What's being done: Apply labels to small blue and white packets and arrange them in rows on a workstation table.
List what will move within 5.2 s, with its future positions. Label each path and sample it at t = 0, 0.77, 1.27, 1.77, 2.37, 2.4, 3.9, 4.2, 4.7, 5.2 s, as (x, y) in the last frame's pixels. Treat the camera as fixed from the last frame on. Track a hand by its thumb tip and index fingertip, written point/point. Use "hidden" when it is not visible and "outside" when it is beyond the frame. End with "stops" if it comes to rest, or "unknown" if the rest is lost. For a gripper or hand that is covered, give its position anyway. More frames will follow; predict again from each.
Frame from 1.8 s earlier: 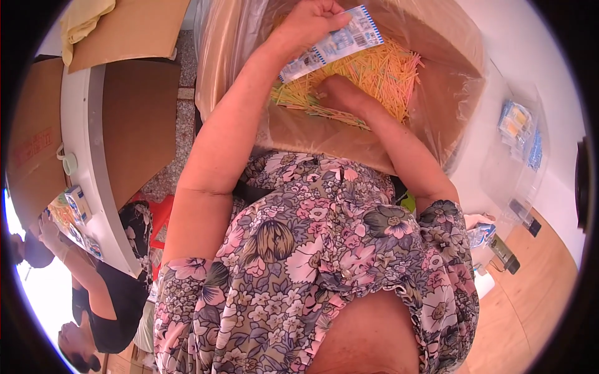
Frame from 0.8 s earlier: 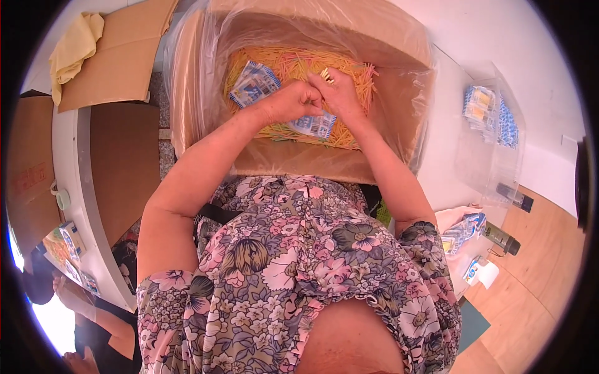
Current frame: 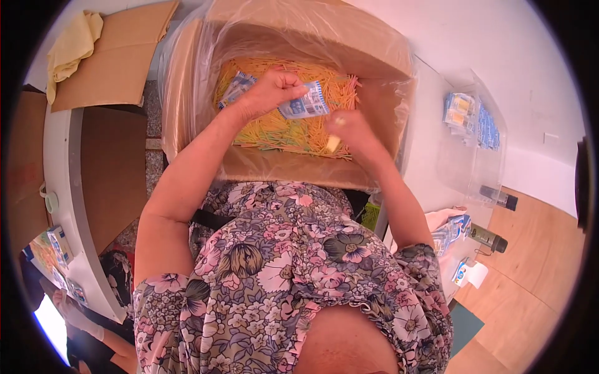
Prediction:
blue and white packet: (304, 101) (313, 94) (319, 96) (322, 96) (440, 222) (443, 227) hidden hidden hidden hidden
bundle of yellow sticks: (334, 140) (340, 113) (360, 105) (332, 90) hidden hidden hidden hidden hidden hidden
blue and white packet: hidden hidden hidden hidden (254, 91) (253, 90) (279, 58) (275, 59) (272, 59) (277, 56)
bundle of yellow sticks: hidden hidden hidden hidden hidden hidden hidden (275, 111) (306, 80) (313, 80)
left hand: (305, 94)/(303, 102) (311, 88)/(314, 94) (308, 98)/(310, 94) (310, 98)/(311, 100) (247, 96)/(240, 82) (246, 96)/(240, 82) (279, 49)/(280, 46) (273, 54)/(269, 49) (268, 52)/(266, 48) (274, 51)/(274, 45)
right hand: (327, 127)/(332, 129) (332, 96)/(337, 105) (353, 75)/(360, 88) (336, 74)/(340, 75) (450, 220)/(453, 209) (448, 226)/(451, 217) (283, 126)/(283, 125) (282, 120)/(285, 115) (304, 67)/(296, 70) (310, 77)/(307, 80)

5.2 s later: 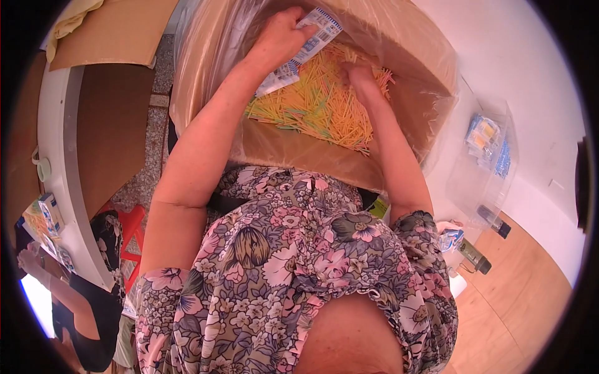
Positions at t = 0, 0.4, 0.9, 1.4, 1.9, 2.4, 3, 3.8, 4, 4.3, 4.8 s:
blue and white packet: (316, 34) (317, 36) (314, 37) (314, 38) (327, 83) (365, 141) (399, 147) (387, 139) (389, 137) (388, 136) (392, 141)
bundle of yellow sticks: (346, 65) (352, 67) (359, 69) (358, 49) (378, 92) (400, 120) (440, 173) (426, 157) (439, 164) (434, 157) (425, 148)
left hand: (315, 27)/(315, 21) (315, 31)/(311, 24) (312, 32)/(308, 27) (312, 33)/(310, 27) (338, 86)/(344, 84) (370, 142)/(371, 138) (394, 148)/(399, 143) (385, 141)/(386, 138) (379, 137)/(383, 136) (381, 138)/(385, 136) (384, 137)/(388, 135)
right hand: (343, 60)/(337, 63) (326, 85)/(332, 81) (347, 71)/(344, 78) (341, 41)/(345, 46) (395, 60)/(385, 81) (417, 99)/(395, 116) (465, 150)/(440, 145) (436, 144)/(416, 124) (457, 148)/(432, 125) (455, 137)/(429, 116) (409, 135)/(411, 109)

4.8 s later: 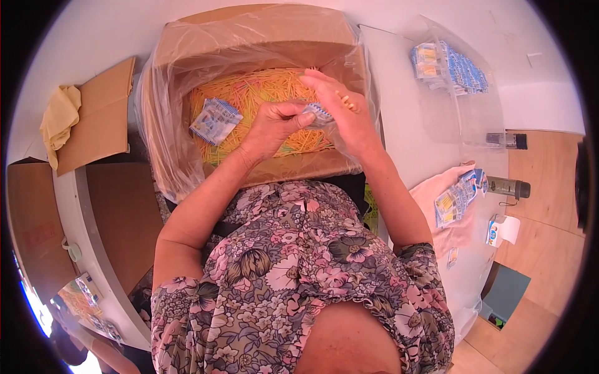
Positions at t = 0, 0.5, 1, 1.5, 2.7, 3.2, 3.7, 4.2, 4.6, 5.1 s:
blue and white packet: (317, 115) (350, 145) (440, 210) hidden hidden hidden hidden hidden hidden hidden
stack of filled blue and white packets: (452, 203) (452, 203) (452, 203) (444, 210) (453, 219) (448, 218) (448, 211) (445, 215) (502, 188) (461, 82)
left hand: (312, 117)/(319, 114) (296, 117)/(299, 118) (426, 207)/(435, 194) (426, 213)/(452, 179) (435, 231)/(458, 201) (434, 222)/(462, 197) (476, 92)/(480, 88) (458, 83)/(464, 77) (456, 81)/(455, 72) (466, 84)/(471, 78)
right hand: (317, 99)/(313, 79) (367, 140)/(368, 130) (458, 202)/(464, 198) (456, 193)/(460, 194) (438, 227)/(464, 212) (435, 222)/(450, 207) (442, 215)/(446, 206) (440, 224)/(444, 212) (501, 191)/(505, 182) (458, 70)/(455, 66)

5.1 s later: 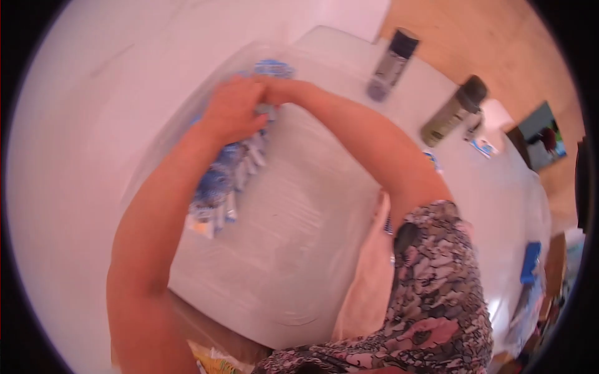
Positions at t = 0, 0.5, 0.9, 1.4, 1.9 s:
stack of filled blue and white packets: (267, 105) (252, 92) stops
green water bottle with strap: (453, 111) (453, 111) (451, 114) (488, 295) outside
left hand: (262, 116)/(257, 100) (267, 93)/(253, 77) (286, 203)/(311, 167) (429, 334)/(453, 303) outside/(387, 369)
right hand: (245, 105)/(244, 100) (450, 86)/(491, 81) (438, 113)/(450, 109) (461, 306)/(478, 256) outside

